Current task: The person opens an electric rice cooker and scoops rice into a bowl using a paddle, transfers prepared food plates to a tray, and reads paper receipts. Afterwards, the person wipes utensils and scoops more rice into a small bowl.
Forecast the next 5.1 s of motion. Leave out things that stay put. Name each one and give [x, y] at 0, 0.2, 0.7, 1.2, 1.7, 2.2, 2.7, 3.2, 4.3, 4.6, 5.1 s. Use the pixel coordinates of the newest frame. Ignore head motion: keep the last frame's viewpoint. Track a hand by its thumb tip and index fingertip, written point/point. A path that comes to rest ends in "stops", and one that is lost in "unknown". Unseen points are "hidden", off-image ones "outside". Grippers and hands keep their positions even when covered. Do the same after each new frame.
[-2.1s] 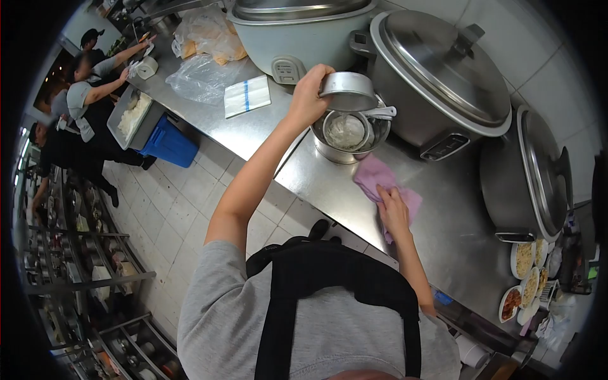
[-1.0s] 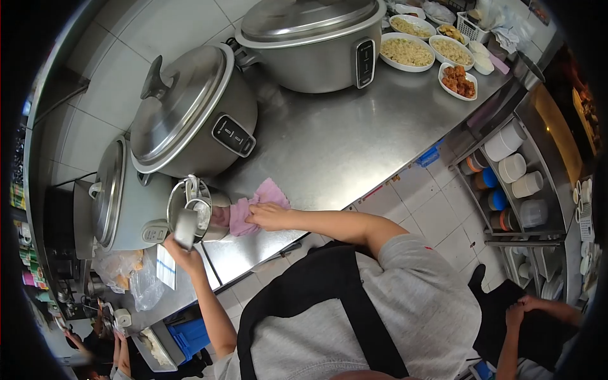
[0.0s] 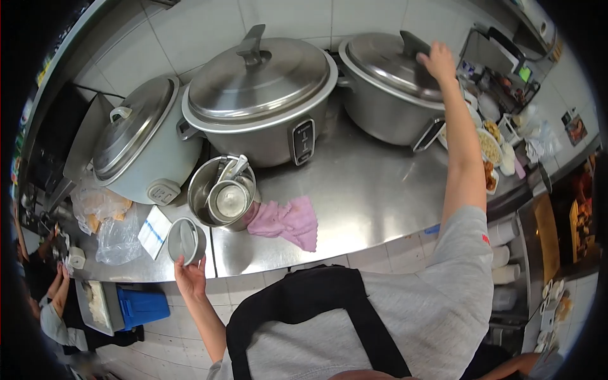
small round metal bowl: [186, 241] [194, 248] [182, 245] [165, 251] [128, 268] [123, 265] [119, 262] [107, 252] [114, 232] [119, 235] [103, 257]
steel rice cooker lid with white handle: [133, 125] [133, 125] [133, 125] [133, 125] [127, 132] [163, 72] [242, 60] stops
white plastic rice paddle: [235, 168] [235, 168] [235, 168] [235, 168] [235, 168] [235, 168] [235, 168] [235, 168] [222, 179] [213, 200] [208, 180]
steel rice cooker lid with black handle: [394, 65] [397, 63] [397, 65] [363, 63] [363, 63] [363, 63] [363, 63] [363, 63] [363, 63] [363, 63] hidden
left hand: [180, 256]/[182, 245] [193, 261]/[190, 254] [178, 259]/[181, 248] [169, 261]/[165, 257] [110, 278]/[125, 254] unknown
right hand: [420, 53]/[429, 45] [422, 52]/[430, 48] [420, 49]/[431, 47] [355, 23]/[361, 2] [119, 111]/[121, 103] [154, 38]/[159, 29] [234, 29]/[241, 23] [160, 120]/[165, 116] [208, 213]/[209, 205] [203, 221]/[201, 211] [218, 199]/[216, 184]

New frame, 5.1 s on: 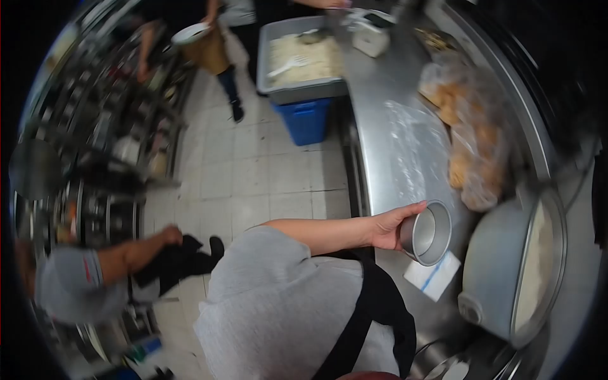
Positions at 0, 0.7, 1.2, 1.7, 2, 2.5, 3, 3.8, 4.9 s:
small round metal bowl: [427, 234] [373, 213] [486, 292] [495, 261] [483, 225] [508, 228] [529, 212] [557, 259] [554, 251]
white plastic rice paddle: outside outside [556, 300] [531, 304] [531, 291] [541, 268] [532, 283] [554, 288] [512, 303]
left hand: [422, 205]/[435, 224] [356, 191]/[380, 195] [488, 259]/[491, 278] [493, 219]/[502, 243] [475, 186]/[490, 207] [496, 179]/[515, 202] [527, 174]/[534, 186] [575, 245]/[565, 245] [574, 238]/[564, 240]
right hand: [435, 377]/[447, 372] outside [558, 310]/[562, 302] [532, 301]/[534, 292] [542, 302]/[544, 292] [542, 281]/[545, 267] [533, 299]/[540, 280] [550, 312]/[558, 294] [513, 325]/[518, 310]

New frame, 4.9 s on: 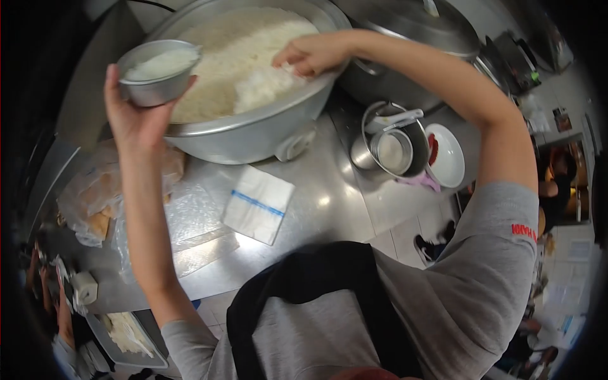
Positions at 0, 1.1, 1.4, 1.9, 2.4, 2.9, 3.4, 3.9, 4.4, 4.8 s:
small round metal bowl: [158, 73] [148, 70] [134, 85] [135, 83] [144, 83] [136, 82] [165, 60] [171, 58] [181, 56] [179, 57]
white plastic rice paddle: [271, 81] [205, 10] [219, 47] [243, 26] [248, 74] [216, 72] [132, 62] [143, 47] [196, 41] [176, 42]
left hand: [114, 64]/[149, 52] [103, 64]/[139, 53] [90, 87]/[125, 66] [89, 87]/[127, 60] [97, 82]/[135, 57] [93, 86]/[127, 61] [122, 52]/[156, 37] [129, 46]/[167, 28] [142, 40]/[177, 26] [137, 47]/[167, 30]
right hand: [297, 75]/[276, 71] [240, 4]/outside [253, 35]/[236, 37] [274, 19]/[257, 22] [284, 59]/[266, 56] [256, 59]/[245, 54] [195, 49]/[164, 41] [214, 45]/[178, 30] [243, 56]/[195, 36] [236, 47]/[209, 24]

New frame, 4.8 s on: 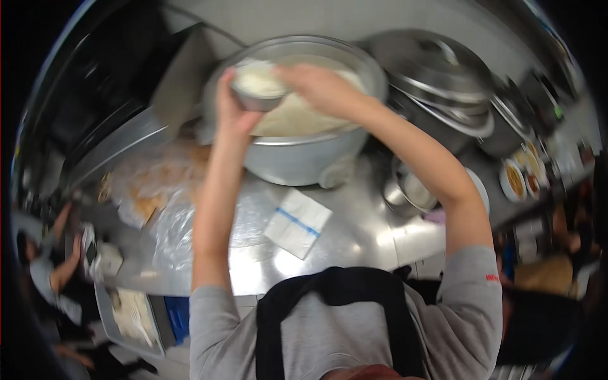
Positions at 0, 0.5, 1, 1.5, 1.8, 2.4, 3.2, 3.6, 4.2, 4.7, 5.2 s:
small round metal bowl: [258, 85] [246, 78] [247, 86] [245, 95] [255, 101] [284, 208] [241, 355] outside outside outside outside
steel rice cooker lid with white handle: [432, 65] [432, 65] [432, 65] [432, 65] [432, 65] [432, 65] [416, 38] [288, 78] hidden hidden hidden
white plastic rice paddle: [266, 74] [259, 73] [245, 77] [236, 98] [263, 98] [442, 173] [427, 198] hidden hidden hidden hidden
left hand: [230, 69]/[251, 63] [241, 69]/[227, 60] [218, 71]/[238, 63] [210, 78]/[240, 70] [218, 83]/[246, 73] [238, 216]/[266, 182] [227, 379]/[221, 352] outside outside outside outside
right hand: [301, 86]/[284, 66] [279, 92]/[274, 71] [289, 95]/[270, 72] [296, 107]/[263, 81] [308, 113]/[280, 88] [453, 171]/[443, 160] [437, 19]/[432, 9] [287, 39]/[279, 28] [125, 121]/[130, 116] [65, 321]/[59, 316] unknown

